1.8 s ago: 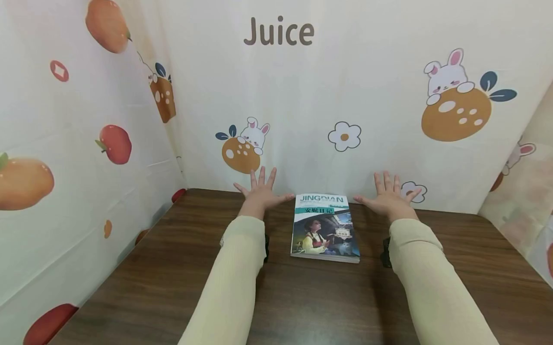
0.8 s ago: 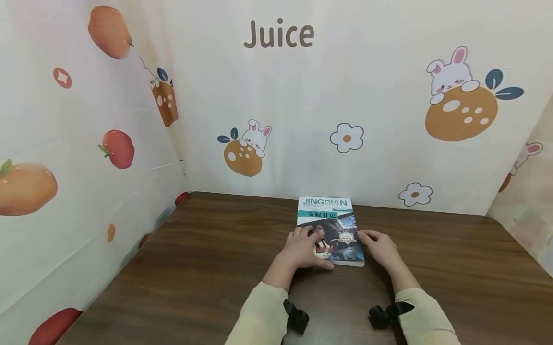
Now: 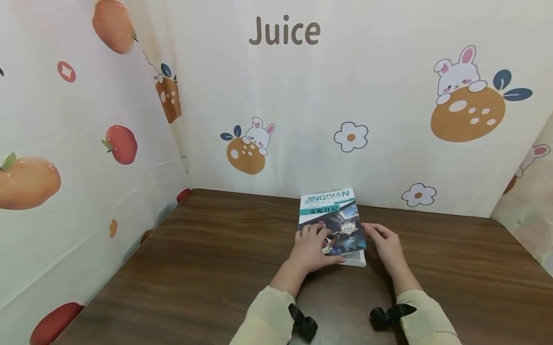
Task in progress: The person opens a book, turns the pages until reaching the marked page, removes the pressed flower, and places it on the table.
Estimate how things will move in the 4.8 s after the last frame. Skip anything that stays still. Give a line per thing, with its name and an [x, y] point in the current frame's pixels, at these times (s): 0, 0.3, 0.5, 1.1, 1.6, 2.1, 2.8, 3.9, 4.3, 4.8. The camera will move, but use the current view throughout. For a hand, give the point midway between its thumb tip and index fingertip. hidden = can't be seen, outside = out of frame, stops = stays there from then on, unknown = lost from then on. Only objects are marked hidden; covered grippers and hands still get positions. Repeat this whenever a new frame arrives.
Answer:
paperback book with teal and white cover: [330, 228] [330, 228] [330, 226] [319, 225] [310, 226] stops
left hand: [340, 248] [339, 238] [331, 225] [274, 199] [257, 214] [257, 231] [302, 239] [331, 255] [329, 247] [333, 239]
right hand: [367, 227] [362, 229] [358, 235] [355, 239] [356, 239] [356, 238] [358, 248] unknown

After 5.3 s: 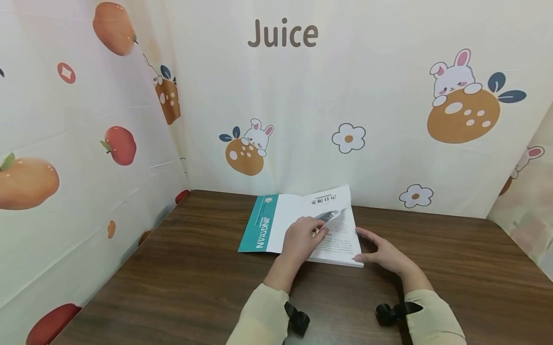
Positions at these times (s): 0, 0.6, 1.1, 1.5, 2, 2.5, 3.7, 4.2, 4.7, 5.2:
left hand: [328, 229] [310, 212] [285, 202] [264, 203] [246, 223] [246, 236] [245, 238] [259, 226] [287, 230] [323, 256]

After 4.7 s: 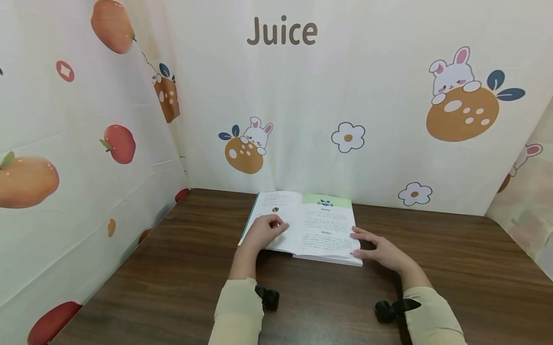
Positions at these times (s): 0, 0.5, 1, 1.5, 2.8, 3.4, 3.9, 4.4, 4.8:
left hand: [286, 228] [322, 254] [320, 253] [321, 253] [325, 233] [309, 215] [280, 204] [259, 208] [244, 228]

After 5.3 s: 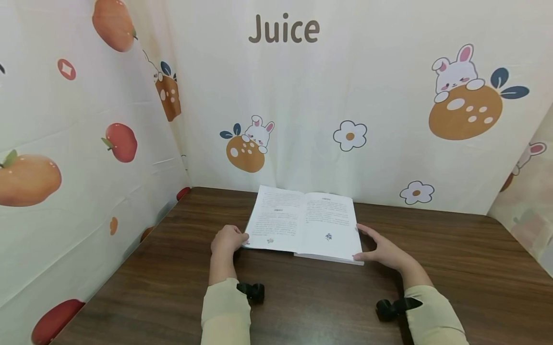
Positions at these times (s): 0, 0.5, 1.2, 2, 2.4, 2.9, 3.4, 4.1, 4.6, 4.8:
left hand: [242, 241] [249, 236] [302, 237] [333, 254] [331, 244] [330, 234] [327, 228] [317, 217] [302, 208] [294, 206]

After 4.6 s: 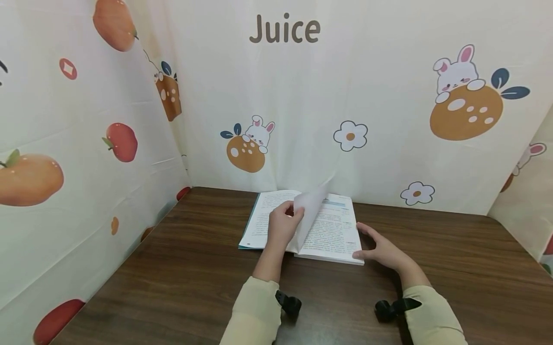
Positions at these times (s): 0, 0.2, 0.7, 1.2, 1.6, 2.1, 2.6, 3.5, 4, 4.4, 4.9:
left hand: [303, 208] [295, 206] [272, 205] [252, 225] [246, 238] [246, 240] [295, 236] [315, 247] [317, 250] [320, 252] [327, 251]

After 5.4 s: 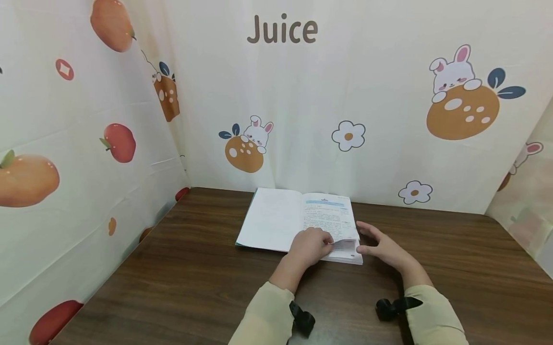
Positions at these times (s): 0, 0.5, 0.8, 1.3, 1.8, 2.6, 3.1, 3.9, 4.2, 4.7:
left hand: [333, 248] [338, 245] [338, 242] [330, 230] [311, 212] [270, 203] [248, 220] [243, 237] [244, 239] [296, 233]

